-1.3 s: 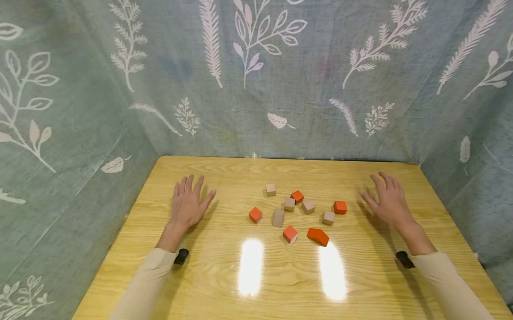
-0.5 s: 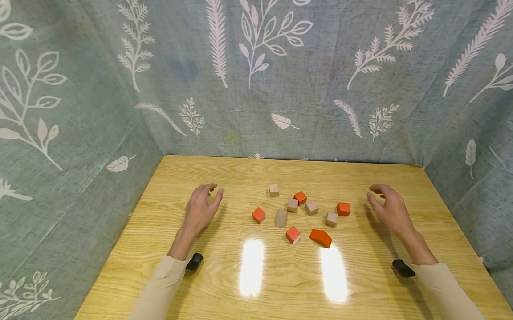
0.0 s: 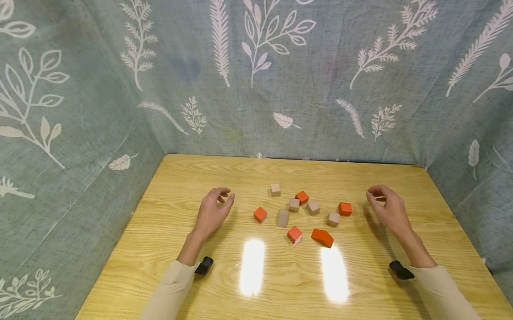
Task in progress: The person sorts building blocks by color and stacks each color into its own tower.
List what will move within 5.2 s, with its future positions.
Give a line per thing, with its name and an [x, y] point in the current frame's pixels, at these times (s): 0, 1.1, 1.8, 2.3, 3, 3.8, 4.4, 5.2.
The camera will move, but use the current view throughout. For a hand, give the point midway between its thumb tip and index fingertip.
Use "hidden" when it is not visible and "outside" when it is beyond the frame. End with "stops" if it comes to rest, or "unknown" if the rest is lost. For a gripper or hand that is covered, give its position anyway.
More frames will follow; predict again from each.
orange cube block: [261, 214] [260, 214] [256, 213] [251, 217] [240, 220] [226, 224] stops
left hand: [226, 195] [256, 213] [254, 216] [247, 218] [234, 222] [220, 225] stops
right hand: [362, 193] [351, 196] [344, 198] [338, 200] [328, 207] [305, 217] [290, 232] [280, 239]

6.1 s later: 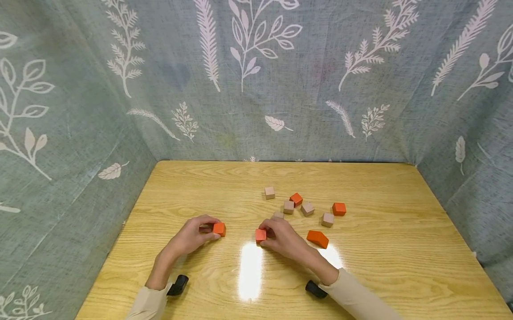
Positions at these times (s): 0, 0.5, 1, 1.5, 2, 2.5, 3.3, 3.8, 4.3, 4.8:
orange cube block: [261, 236] [248, 233] [237, 230] [229, 229] stops
right hand: [253, 240] [241, 237] [228, 234] [222, 232] [221, 232] [223, 231] [244, 217] [260, 206] [280, 199] [286, 199]

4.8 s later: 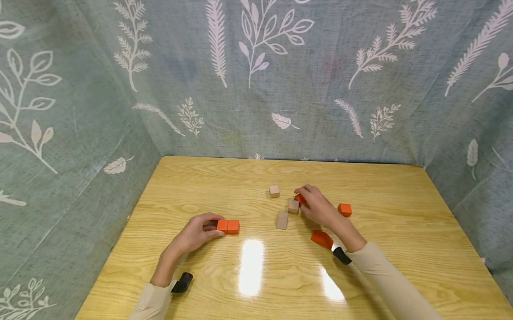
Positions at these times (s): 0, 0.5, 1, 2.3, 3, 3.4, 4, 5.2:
orange cube block: [300, 198] [301, 197] [299, 194] [260, 204] [240, 213] [229, 218] [223, 222] [221, 222]
right hand: [292, 199] [293, 199] [291, 196] [254, 206] [232, 215] [222, 220] [216, 224] [214, 225]

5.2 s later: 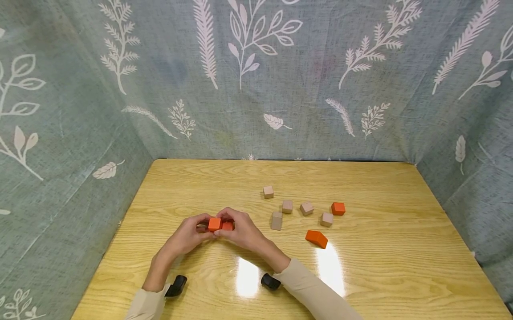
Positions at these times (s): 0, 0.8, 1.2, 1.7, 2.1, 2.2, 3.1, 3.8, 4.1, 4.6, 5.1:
right hand: [208, 227] [208, 228] [213, 224] [231, 220] [243, 216] [248, 216] [286, 207] [315, 203] [322, 204] [326, 209] [327, 204]

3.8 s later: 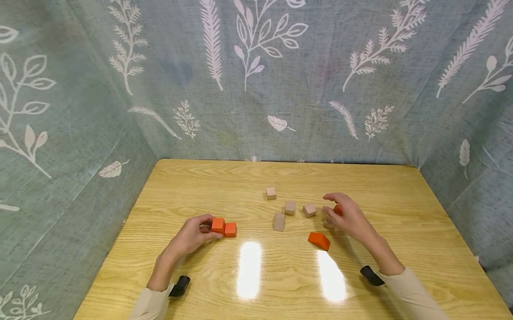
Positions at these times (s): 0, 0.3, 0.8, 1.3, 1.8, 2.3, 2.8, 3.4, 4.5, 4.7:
orange cube block: [338, 210] [338, 210] [340, 210] [339, 205] [325, 201] [304, 202] [287, 204] [266, 207] [236, 219] [232, 222]
right hand: [318, 205] [325, 206] [329, 211] [330, 206] [319, 202] [298, 204] [280, 206] [259, 209] [228, 221] [225, 223]

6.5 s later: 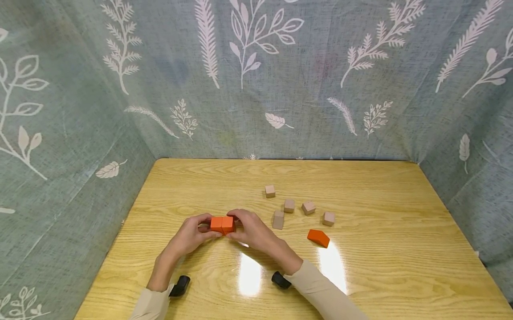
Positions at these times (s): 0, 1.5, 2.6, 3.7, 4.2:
orange roof-shaped block: [318, 237] [318, 237] [317, 236] [306, 228] [291, 219]
right hand: [220, 227] [260, 224] [302, 233] [299, 231] [286, 222]

